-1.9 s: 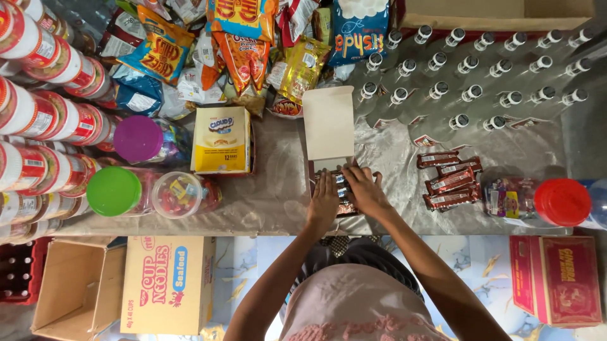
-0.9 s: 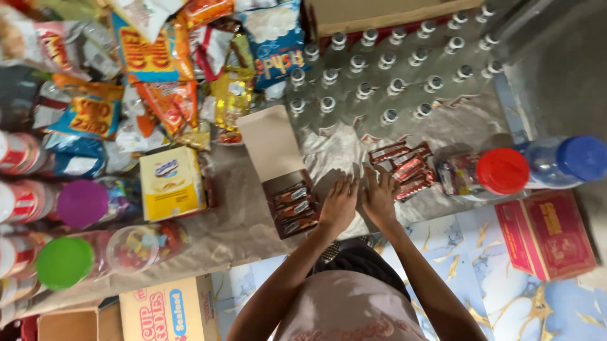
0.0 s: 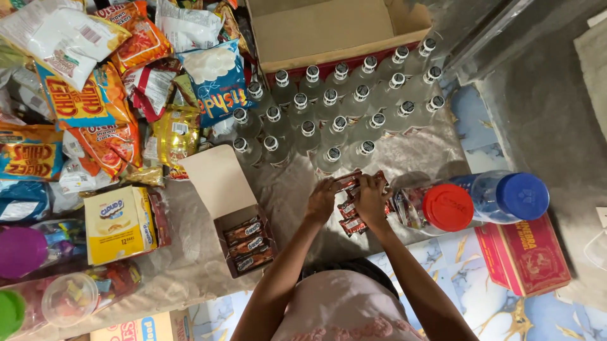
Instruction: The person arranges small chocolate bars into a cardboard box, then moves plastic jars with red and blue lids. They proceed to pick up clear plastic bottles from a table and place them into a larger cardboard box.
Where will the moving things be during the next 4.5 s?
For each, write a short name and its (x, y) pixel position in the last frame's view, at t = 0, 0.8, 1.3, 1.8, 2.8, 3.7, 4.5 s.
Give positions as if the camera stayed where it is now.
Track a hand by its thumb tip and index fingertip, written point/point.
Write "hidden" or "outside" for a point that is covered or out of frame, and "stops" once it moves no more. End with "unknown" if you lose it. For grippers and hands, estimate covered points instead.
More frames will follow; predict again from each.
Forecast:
brown chocolate bar: (346, 182) (335, 199) (308, 201) (261, 210) (238, 216) (243, 211) (242, 217)
left hand: (331, 192)/(339, 183) (320, 193)/(328, 197) (290, 203)/(293, 204) (239, 213)/(245, 214) (242, 237)/(242, 227) (257, 226)/(246, 210) (302, 225)/(306, 208)
right hand: (358, 193)/(360, 176) (349, 189)/(348, 181) (330, 191)/(332, 188) (279, 201)/(280, 204) (252, 210)/(255, 201) (260, 235)/(256, 204) (321, 217)/(316, 208)

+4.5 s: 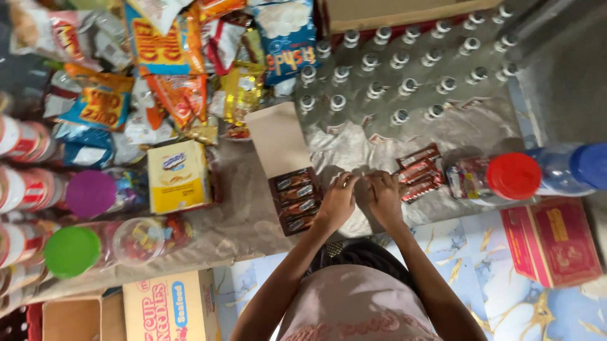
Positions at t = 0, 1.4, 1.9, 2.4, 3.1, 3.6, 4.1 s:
brown chocolate bar: (415, 171) (380, 180) (358, 179) (317, 178) (289, 180) (295, 178) (294, 176)
left hand: (351, 194)/(357, 177) (372, 188)/(368, 175) (336, 175)/(343, 176) (295, 179)/(295, 179) (281, 198)/(280, 187) (293, 195)/(292, 180) (304, 197)/(296, 176)
right hand: (371, 188)/(366, 179) (395, 187)/(394, 177) (380, 173)/(378, 177) (332, 171)/(332, 175) (295, 176)/(302, 171) (309, 187)/(307, 171) (317, 204)/(310, 176)

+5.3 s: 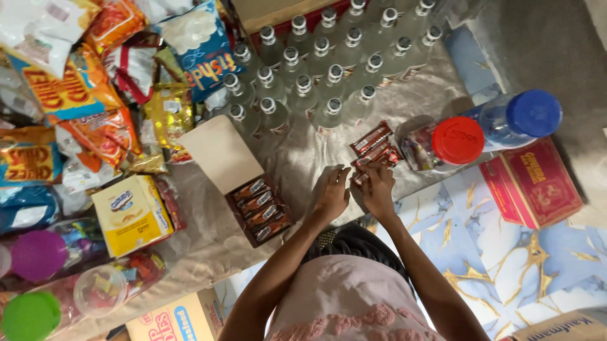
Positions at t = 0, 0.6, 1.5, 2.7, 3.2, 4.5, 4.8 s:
brown chocolate bar: (376, 169) (375, 176) (338, 175) (277, 192) (266, 214) (271, 224) (271, 225)
left hand: (345, 191)/(348, 167) (360, 197)/(362, 173) (344, 187)/(338, 168) (253, 193)/(262, 193) (248, 213)/(247, 216) (277, 224)/(277, 213) (285, 208)/(283, 200)
right hand: (365, 182)/(362, 167) (385, 182)/(393, 161) (361, 166)/(354, 171) (293, 180)/(301, 186) (287, 201)/(287, 199) (294, 230)/(278, 212) (307, 210)/(299, 198)

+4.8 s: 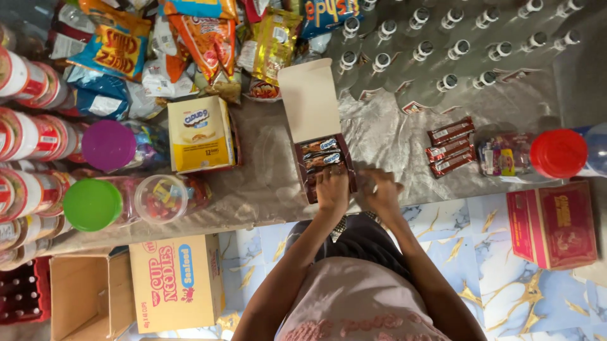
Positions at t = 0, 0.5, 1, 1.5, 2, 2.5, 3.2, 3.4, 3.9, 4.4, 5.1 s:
brown chocolate bar: (453, 163) (453, 163) (445, 172) (439, 175) (416, 171) (376, 169) (332, 167) (333, 164) (329, 169) (335, 169) (328, 173)
left hand: (340, 179)/(340, 171) (403, 178)/(405, 171) (431, 184)/(448, 167) (429, 182)/(433, 170) (414, 150)/(413, 154) (360, 149)/(371, 156) (308, 164)/(308, 175) (291, 171)/(293, 174) (323, 176)/(329, 161) (326, 173)/(335, 156) (341, 174)/(343, 162)
right hand: (365, 187)/(361, 172) (434, 177)/(449, 165) (442, 183)/(446, 172) (429, 182)/(441, 181) (423, 182)/(429, 168) (402, 164)/(394, 167) (351, 156)/(357, 166) (350, 152)/(357, 157) (337, 166)/(335, 152) (348, 175)/(348, 154) (349, 171)/(351, 171)

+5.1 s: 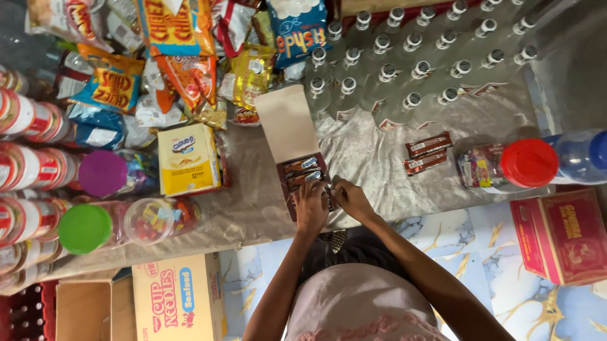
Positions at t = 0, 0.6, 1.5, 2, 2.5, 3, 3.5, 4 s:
brown chocolate bar: (426, 162) (426, 162) (419, 169) (389, 168) (353, 168) (330, 171) (315, 176) (306, 175)
left hand: (324, 195)/(326, 183) (399, 192)/(405, 179) (415, 164)/(407, 168) (383, 174)/(377, 169) (334, 169)/(339, 173) (302, 172)/(308, 175) (272, 189)/(274, 189) (304, 188)/(302, 171)
right hand: (333, 191)/(336, 191) (428, 183)/(435, 168) (413, 176)/(430, 159) (413, 162)/(402, 166) (374, 165)/(375, 168) (353, 168)/(351, 170) (330, 168)/(337, 175) (314, 174)/(317, 164)

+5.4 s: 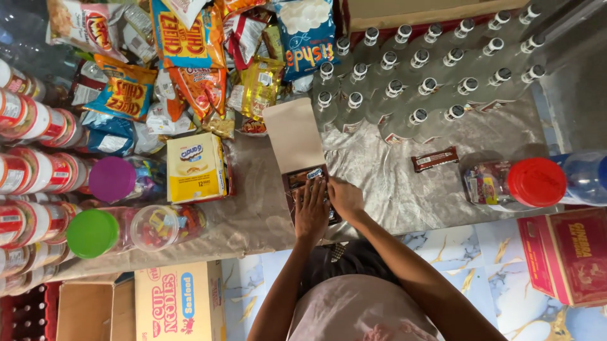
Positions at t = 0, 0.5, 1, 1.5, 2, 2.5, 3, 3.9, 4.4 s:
brown chocolate bar: (434, 159) (434, 159) (428, 166) (411, 180) (389, 178) (360, 173) (320, 175) (319, 182) (320, 184)
left hand: (328, 201)/(322, 180) (363, 193)/(363, 175) (409, 194)/(415, 175) (399, 191)/(405, 167) (376, 175)/(373, 180) (341, 171)/(342, 182) (294, 179)/(283, 175) (316, 186)/(314, 168) (333, 189)/(323, 172)
right hand: (329, 184)/(330, 185) (400, 183)/(401, 173) (436, 175)/(444, 156) (424, 189)/(419, 175) (415, 174)/(409, 177) (386, 165)/(381, 168) (338, 168)/(339, 173) (327, 180)/(332, 161) (337, 176)/(335, 176)

